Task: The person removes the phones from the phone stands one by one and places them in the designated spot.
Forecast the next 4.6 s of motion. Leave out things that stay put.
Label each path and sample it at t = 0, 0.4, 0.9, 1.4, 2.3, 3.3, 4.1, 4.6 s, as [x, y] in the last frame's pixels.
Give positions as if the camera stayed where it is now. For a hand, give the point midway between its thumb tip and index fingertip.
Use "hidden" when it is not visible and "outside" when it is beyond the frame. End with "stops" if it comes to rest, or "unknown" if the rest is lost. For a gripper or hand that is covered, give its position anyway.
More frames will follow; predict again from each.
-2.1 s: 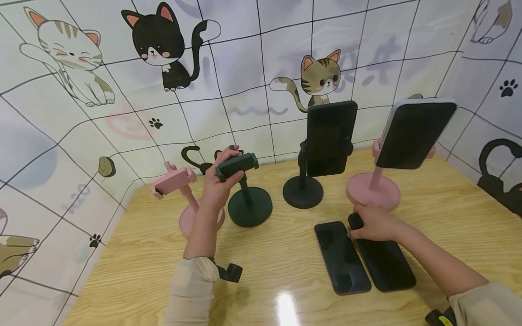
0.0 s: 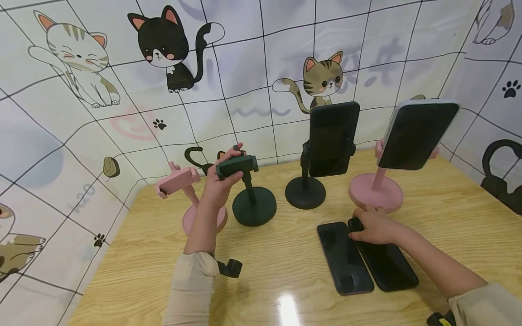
black phone stand: [305, 176] [305, 176] [305, 176] [305, 176] [305, 176] [309, 184] [304, 200] [298, 223]
large black phone: [332, 139] [332, 139] [332, 139] [332, 139] [332, 139] [328, 147] [323, 157] [319, 177]
left hand: [245, 165] [243, 163] [243, 162] [243, 168] [303, 163] [313, 157] [306, 172] [302, 194]
right hand: [355, 230] [355, 231] [355, 231] [357, 229] [354, 155] [348, 155] [346, 168] [344, 190]

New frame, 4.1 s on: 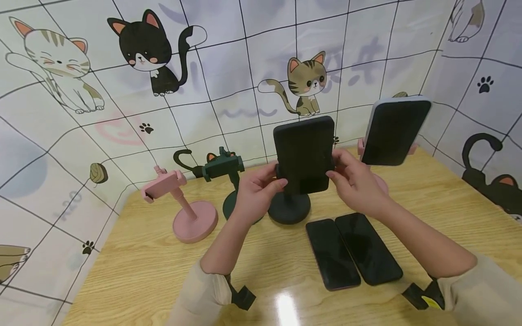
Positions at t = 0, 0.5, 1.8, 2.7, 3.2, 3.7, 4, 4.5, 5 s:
black phone stand: [289, 199] [283, 222] [277, 239] [273, 242] [274, 240] [273, 240] [272, 241] [270, 241] [272, 233]
large black phone: [305, 156] [301, 175] [300, 195] [292, 192] [292, 191] [290, 193] [289, 194] [286, 200] [291, 211]
left hand: [290, 171] [286, 193] [282, 213] [296, 213] [292, 217] [290, 222] [288, 225] [288, 228] [296, 221]
right hand: [329, 166] [326, 188] [322, 202] [266, 186] [275, 182] [271, 188] [272, 190] [268, 197] [275, 202]

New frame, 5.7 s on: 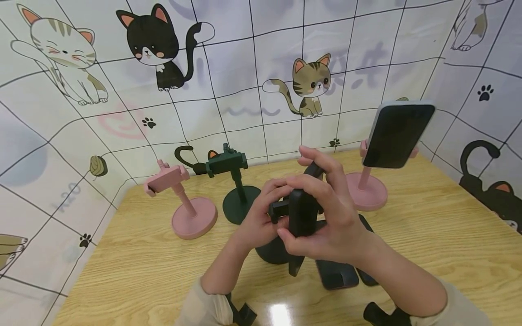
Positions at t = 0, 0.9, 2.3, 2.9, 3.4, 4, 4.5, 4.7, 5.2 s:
black phone stand: [279, 228] [284, 225] [299, 186] [299, 184] [293, 183] stops
large black phone: [304, 214] [332, 219] [404, 248] stops
left hand: [299, 204] [303, 203] [314, 164] [317, 160] [315, 157] stops
right hand: [288, 205] [319, 196] [372, 215] [375, 218] [375, 219] [374, 219] [382, 217] stops

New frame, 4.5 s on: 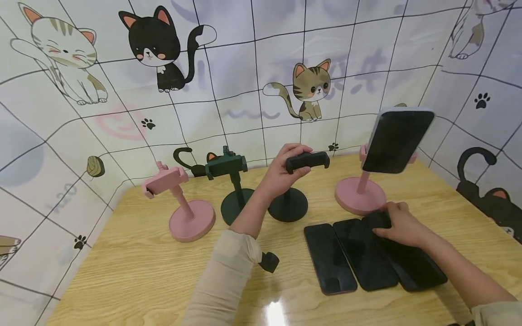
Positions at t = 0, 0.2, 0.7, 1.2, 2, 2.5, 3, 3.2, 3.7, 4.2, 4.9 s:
left hand: [313, 161] [314, 160] [314, 161] [314, 160] [309, 157] [298, 163] [336, 187] [347, 187] [356, 184] [361, 175] [361, 161]
right hand: [380, 222] [382, 222] [381, 221] [382, 223] [382, 224] [382, 226] [386, 213] [389, 208] [407, 188] [410, 179] [412, 168]

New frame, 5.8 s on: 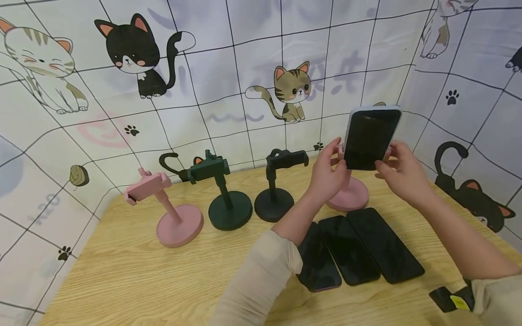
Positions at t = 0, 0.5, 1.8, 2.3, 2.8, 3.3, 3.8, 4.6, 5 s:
pink phone stand: [347, 179] [347, 179] [347, 183] [341, 194] [324, 203] [296, 217] [273, 228] [263, 240] [263, 244]
phone in light blue case: [370, 139] [369, 138] [373, 137] [368, 147] [346, 156] [314, 167] [287, 180] [272, 198] [270, 206]
left hand: [347, 148] [349, 149] [349, 153] [344, 164] [322, 175] [292, 186] [268, 202] [256, 221] [253, 230]
right hand: [384, 152] [383, 152] [386, 155] [381, 168] [359, 177] [329, 187] [303, 196] [287, 209] [285, 215]

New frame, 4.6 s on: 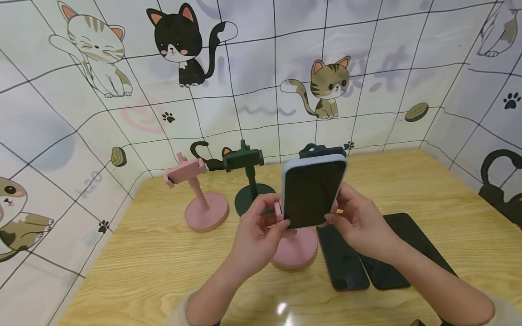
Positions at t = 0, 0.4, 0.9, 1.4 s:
phone in light blue case: [312, 192] [308, 200] stops
right hand: [324, 205] [321, 211] [323, 212] [313, 212]

